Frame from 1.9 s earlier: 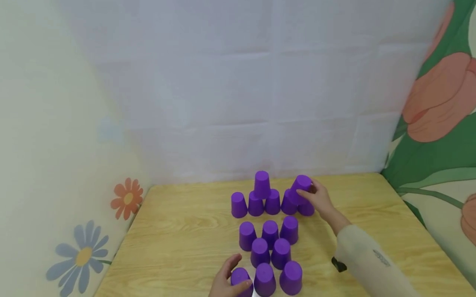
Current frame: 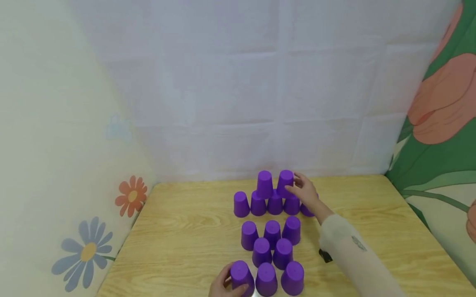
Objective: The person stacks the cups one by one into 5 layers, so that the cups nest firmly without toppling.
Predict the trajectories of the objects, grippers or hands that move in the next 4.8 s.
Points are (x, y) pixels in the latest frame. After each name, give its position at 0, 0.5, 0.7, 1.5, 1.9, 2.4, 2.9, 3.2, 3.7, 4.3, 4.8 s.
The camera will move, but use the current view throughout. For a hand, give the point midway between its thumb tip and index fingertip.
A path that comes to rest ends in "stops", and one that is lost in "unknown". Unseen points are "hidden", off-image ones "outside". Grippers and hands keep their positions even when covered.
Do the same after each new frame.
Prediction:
purple plastic cup: (242, 278) (239, 254) (238, 243) (245, 202) (242, 192) (244, 185) stops
purple plastic cup: (292, 278) (292, 278) (292, 278) (292, 278) (292, 278) (292, 278) (293, 277) (292, 277) (293, 276) (301, 268) (308, 252)
left hand: (229, 271) (225, 247) (225, 236) (232, 196) (229, 186) (230, 180) (231, 180) (231, 180) (230, 181) (221, 191) (221, 203)
right hand: (275, 178) (278, 189) (280, 195) (286, 234) (285, 250) (281, 263) (278, 267) (277, 267) (277, 267) (284, 259) (291, 243)

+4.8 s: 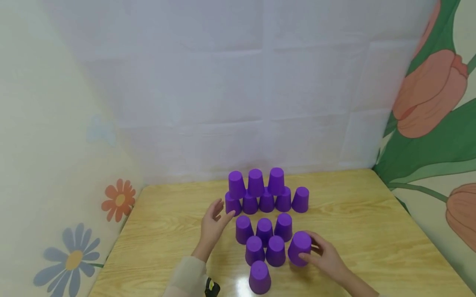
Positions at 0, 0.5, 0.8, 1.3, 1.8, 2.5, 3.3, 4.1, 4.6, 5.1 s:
purple plastic cup: (300, 248) (311, 218) (313, 202) (305, 186) (298, 181) stops
purple plastic cup: (260, 276) (260, 276) (260, 276) (260, 276) (260, 276) (260, 276) (257, 276) (254, 235) (252, 203) (258, 183)
left hand: (213, 204) (222, 227) (232, 246) (246, 266) (248, 270) (248, 272) (245, 271) (242, 231) (238, 198) (247, 178)
right hand: (283, 240) (296, 211) (297, 196) (289, 181) (282, 175) (281, 174) (285, 176) (292, 198) (284, 224) (273, 241)

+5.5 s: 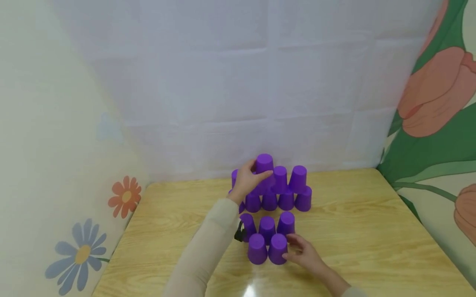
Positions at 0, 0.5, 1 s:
purple plastic cup: (265, 170) (265, 160) (267, 160)
left hand: (250, 165) (252, 156) (255, 155)

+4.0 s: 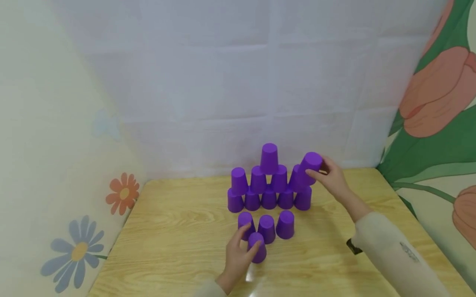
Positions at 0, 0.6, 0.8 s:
purple plastic cup: (309, 168) (297, 158) (295, 157)
right hand: (293, 163) (281, 153) (279, 152)

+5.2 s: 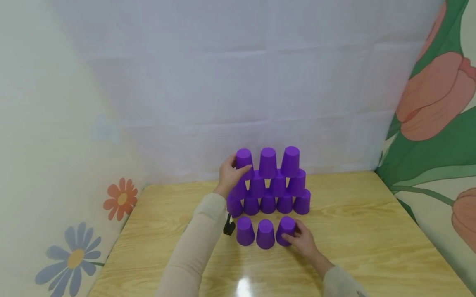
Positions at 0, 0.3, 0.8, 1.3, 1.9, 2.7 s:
purple plastic cup: (286, 231) (285, 232) (289, 225) (294, 207) (297, 179) (291, 150)
left hand: (231, 160) (230, 159) (229, 160) (218, 172) (223, 209) (230, 224)
right hand: (270, 226) (269, 227) (273, 218) (278, 200) (281, 174) (275, 144)

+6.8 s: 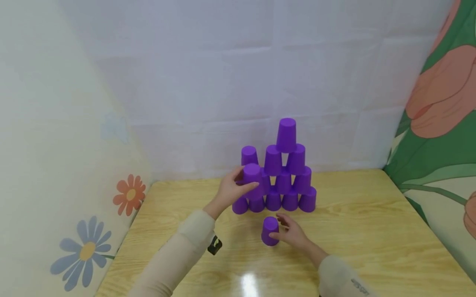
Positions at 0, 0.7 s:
purple plastic cup: (253, 181) (254, 155)
left hand: (239, 175) (242, 148)

